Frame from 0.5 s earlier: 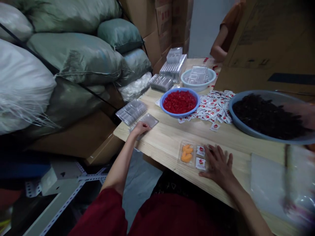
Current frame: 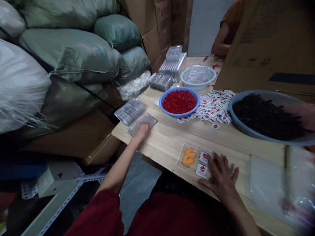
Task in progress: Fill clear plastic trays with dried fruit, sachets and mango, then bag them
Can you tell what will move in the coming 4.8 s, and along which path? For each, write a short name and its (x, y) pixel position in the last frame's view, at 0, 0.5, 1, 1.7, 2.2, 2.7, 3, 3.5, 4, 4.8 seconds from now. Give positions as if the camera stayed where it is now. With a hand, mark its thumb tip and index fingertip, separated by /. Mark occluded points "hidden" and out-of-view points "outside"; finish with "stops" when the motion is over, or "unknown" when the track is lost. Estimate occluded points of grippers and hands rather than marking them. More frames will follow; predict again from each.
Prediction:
clear compartment tray: (199, 163) (205, 167) (205, 167) (204, 161) (206, 158) (211, 178) (202, 161) (200, 157) (207, 158) (208, 157)
orange mango pieces: (189, 157) (189, 157) (189, 157) (194, 155) (196, 153) (199, 171) (194, 162) (192, 158) (199, 159) (199, 159)
clear flat plastic lid: (143, 125) (181, 146) (251, 178) (205, 161) (206, 158) (212, 177) (203, 160) (201, 156) (208, 158) (209, 156)
clear flat plastic lid: hidden (166, 138) (162, 131) (162, 127) stops
clear plastic bag: (268, 185) (268, 185) (268, 185) (268, 185) (268, 185) (268, 185) (268, 185) (267, 174) (269, 182) (275, 183)
left hand: (149, 129)/(149, 129) (176, 150)/(178, 153) (166, 150)/(167, 142) (187, 150)/(186, 142) (190, 147)/(188, 147) (198, 168)/(199, 162) (194, 160)/(193, 153) (192, 158)/(191, 150) (199, 157)/(198, 150) (198, 156)/(197, 150)
right hand: (202, 175)/(209, 156) (199, 160)/(197, 149) (261, 184)/(271, 174) (224, 176)/(230, 168) (225, 167)/(229, 159) (238, 182)/(236, 169) (247, 180)/(256, 173) (263, 181)/(258, 184) (264, 184)/(268, 192) (281, 200)/(278, 196)

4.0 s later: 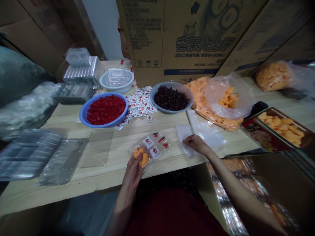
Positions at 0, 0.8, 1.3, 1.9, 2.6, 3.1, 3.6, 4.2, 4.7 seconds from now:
clear compartment tray: (150, 149) (150, 147) (152, 149) (158, 145) (156, 148) (156, 147) (158, 145) (175, 150) (178, 148)
orange mango pieces: (141, 156) (140, 155) (142, 156) (148, 154) (147, 156) (146, 154) (149, 153) (164, 155) (169, 152)
clear flat plastic lid: (150, 148) (150, 147) (151, 148) (158, 145) (156, 147) (156, 146) (158, 145) (175, 149) (178, 147)
left hand: (143, 153)/(142, 147) (143, 153)/(141, 147) (144, 155)/(143, 148) (150, 149)/(149, 145) (149, 152)/(148, 147) (148, 151)/(147, 146) (150, 150)/(149, 145) (168, 154)/(164, 147) (174, 149)/(173, 146)
right hand: (185, 141)/(188, 145) (193, 145)/(192, 143) (192, 143)/(192, 143) (186, 142)/(188, 143) (186, 140)/(185, 142) (186, 142)/(185, 143) (183, 141)/(190, 143) (190, 138)/(192, 140) (185, 143)/(187, 146)

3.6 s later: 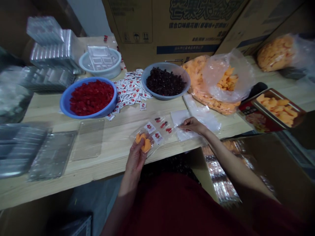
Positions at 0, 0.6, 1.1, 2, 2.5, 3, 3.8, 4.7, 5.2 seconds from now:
clear compartment tray: (153, 134) (170, 137) (173, 135) (189, 128) (183, 133) (184, 141) (248, 183) (243, 175) (245, 175)
orange mango pieces: (143, 142) (160, 144) (165, 140) (179, 133) (171, 135) hidden hidden hidden hidden
clear flat plastic lid: (153, 133) (170, 136) (173, 135) (189, 128) (183, 133) (184, 141) (248, 183) (243, 175) (245, 175)
clear plastic bag: (183, 125) (183, 123) (183, 123) (189, 125) (181, 133) (182, 141) (248, 183) (243, 175) (245, 175)
left hand: (144, 139)/(143, 134) (163, 142)/(159, 136) (169, 137)/(167, 133) (178, 139)/(177, 137) (160, 137)/(152, 132) (167, 154)/(160, 139) (235, 173)/(243, 172) (238, 171)/(239, 168) (241, 174)/(242, 170)
right hand: (178, 127)/(185, 129) (185, 125)/(188, 126) (180, 130)/(182, 133) (187, 139)/(186, 142) (167, 150)/(166, 155) (181, 160)/(173, 148) (313, 208)/(306, 199) (243, 192)/(244, 185) (219, 195)/(218, 189)

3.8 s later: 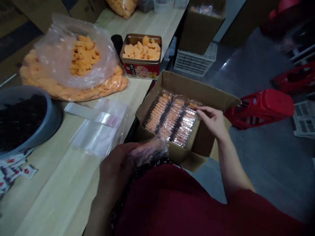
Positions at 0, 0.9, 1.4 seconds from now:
clear compartment tray: (148, 151) (162, 131) (162, 131)
clear flat plastic lid: (148, 151) (162, 131) (162, 131)
clear plastic bag: (148, 151) (162, 131) (162, 131)
left hand: (131, 158)/(137, 148) (155, 134)/(157, 130) (158, 134)/(158, 130)
right hand: (198, 111)/(195, 107) (185, 129)/(184, 123) (180, 146)/(178, 142)

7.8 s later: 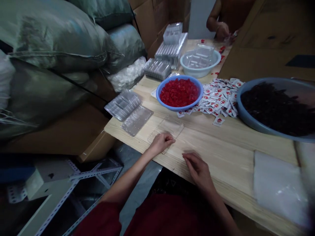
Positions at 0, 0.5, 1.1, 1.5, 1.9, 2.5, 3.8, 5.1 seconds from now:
clear compartment tray: (124, 105) (127, 106) (126, 107) (183, 140) (209, 160) (204, 152) stops
dark dried fruit piece: hidden hidden hidden hidden hidden hidden (266, 112) (221, 152)
left hand: (177, 143)/(173, 146) (129, 104)/(127, 105) (125, 103)/(125, 102) (165, 137)/(167, 140) (181, 124)/(181, 126) (183, 104)/(181, 102) (234, 159)/(233, 160) (173, 105)/(173, 105)
right hand: (187, 161)/(182, 157) (171, 150)/(167, 144) (186, 168)/(183, 161) (203, 163)/(204, 148) (226, 160)/(222, 148) (293, 137)/(284, 131) (275, 113)/(269, 111) (271, 126)/(269, 120)

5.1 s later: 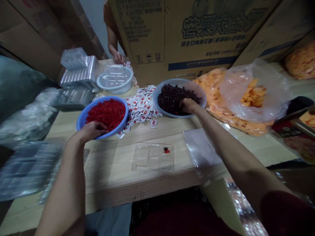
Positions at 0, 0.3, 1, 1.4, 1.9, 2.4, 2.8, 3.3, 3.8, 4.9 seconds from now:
red dried fruit piece: hidden (100, 121) (148, 144) (165, 156) (167, 160) stops
dark dried fruit piece: hidden hidden (183, 99) (170, 154) (170, 161) stops
red dried fruit piece: hidden hidden hidden hidden hidden hidden hidden (109, 117) (164, 167) (172, 169)
left hand: (107, 132)/(107, 132) (103, 123)/(101, 121) (149, 146)/(148, 143) (164, 156)/(166, 156) (127, 140)/(128, 137) (111, 124)/(110, 120) (102, 124)/(105, 121) (109, 118)/(110, 117) (162, 166)/(162, 164) (156, 125)/(154, 123)

